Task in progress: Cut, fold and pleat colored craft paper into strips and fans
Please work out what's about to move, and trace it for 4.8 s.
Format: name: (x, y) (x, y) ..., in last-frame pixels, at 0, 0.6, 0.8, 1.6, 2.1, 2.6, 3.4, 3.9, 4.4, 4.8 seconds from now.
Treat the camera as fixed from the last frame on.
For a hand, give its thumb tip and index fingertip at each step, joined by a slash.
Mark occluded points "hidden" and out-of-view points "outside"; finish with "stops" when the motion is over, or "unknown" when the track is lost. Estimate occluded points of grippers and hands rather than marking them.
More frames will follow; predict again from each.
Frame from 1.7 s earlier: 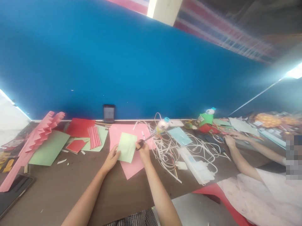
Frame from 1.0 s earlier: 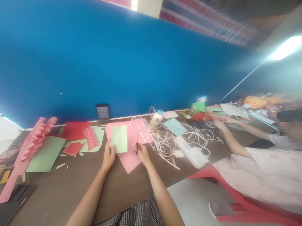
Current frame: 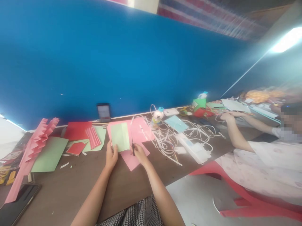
small light green paper sheet: (120, 137) (125, 140) stops
left hand: (116, 145)/(112, 138) (120, 146)/(117, 139) (120, 146)/(117, 139) stops
right hand: (131, 147)/(132, 150) (132, 141)/(136, 146) (133, 141)/(135, 146) (133, 140)/(133, 147) (133, 139)/(130, 145) (133, 139)/(129, 144) stops

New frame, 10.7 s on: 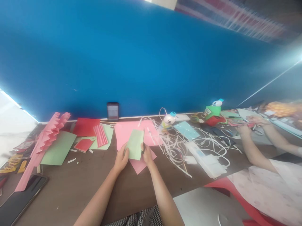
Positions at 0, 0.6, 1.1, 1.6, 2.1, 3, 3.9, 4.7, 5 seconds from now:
small light green paper sheet: (135, 145) (135, 144) (132, 142) (124, 135) (117, 132) (121, 134) stops
black-handled scissors: (143, 146) (143, 146) (153, 140) (140, 146) (132, 149) stops
left hand: (128, 148)/(130, 141) (128, 148)/(129, 141) (127, 147)/(127, 140) (125, 145)/(122, 138) stops
right hand: (141, 144)/(138, 148) (141, 143)/(139, 148) (152, 142)/(148, 146) (137, 149)/(138, 151) (133, 153)/(135, 157) (134, 154)/(134, 162) stops

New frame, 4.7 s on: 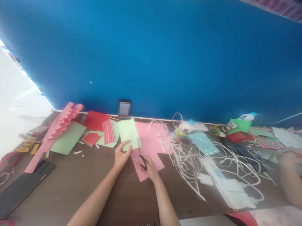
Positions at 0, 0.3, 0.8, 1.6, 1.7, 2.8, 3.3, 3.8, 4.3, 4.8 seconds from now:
small light green paper sheet: (129, 134) (129, 134) (128, 134) (132, 136) (132, 136) (132, 136) (135, 138) (135, 138) (133, 142) (134, 142)
left hand: (131, 146)/(130, 141) (131, 146)/(130, 141) (131, 146)/(129, 141) (134, 149)/(133, 143) (134, 149)/(133, 143) (133, 148)/(133, 143) (135, 150)/(135, 145) (135, 150)/(135, 144) (132, 146)/(132, 140) (132, 147)/(132, 141)
right hand: (139, 157)/(140, 166) (139, 157)/(141, 166) (138, 158)/(142, 166) (141, 157)/(141, 165) (141, 157)/(140, 165) (139, 156)/(141, 165) (142, 154)/(141, 163) (141, 155)/(138, 161) (141, 156)/(140, 165) (142, 156)/(140, 165)

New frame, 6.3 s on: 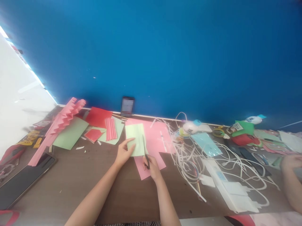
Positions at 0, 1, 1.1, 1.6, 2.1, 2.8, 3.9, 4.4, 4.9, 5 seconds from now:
small light green paper sheet: (136, 140) (137, 142) (137, 142) (137, 141) (138, 142) (138, 142) (137, 143) (138, 146) (139, 147) (139, 148)

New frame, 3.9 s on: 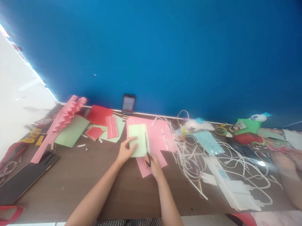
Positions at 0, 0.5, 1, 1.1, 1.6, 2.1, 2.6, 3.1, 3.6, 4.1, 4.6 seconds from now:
small light green paper sheet: (139, 141) (140, 144) (140, 145) (141, 146) (141, 146) (140, 146) (140, 146) (140, 146) (140, 146) (142, 150) (143, 151)
black-handled scissors: (147, 150) (147, 151) (148, 151) (149, 151) (149, 151) (149, 150) (148, 150) (149, 149) (148, 150) (152, 150) (153, 149)
left hand: (136, 143)/(137, 138) (137, 145)/(138, 140) (138, 146)/(139, 140) (138, 146)/(139, 140) (139, 147)/(140, 141) (139, 147)/(140, 141) (139, 147)/(139, 141) (139, 147)/(140, 141) (139, 147)/(139, 141) (141, 150)/(143, 144) (142, 151)/(144, 146)
right hand: (145, 154)/(146, 163) (146, 154)/(147, 164) (147, 153)/(147, 162) (147, 153)/(147, 161) (147, 153)/(146, 160) (146, 153)/(147, 161) (146, 153)/(147, 161) (147, 152)/(147, 162) (146, 154)/(147, 162) (150, 152)/(144, 154) (150, 151)/(145, 153)

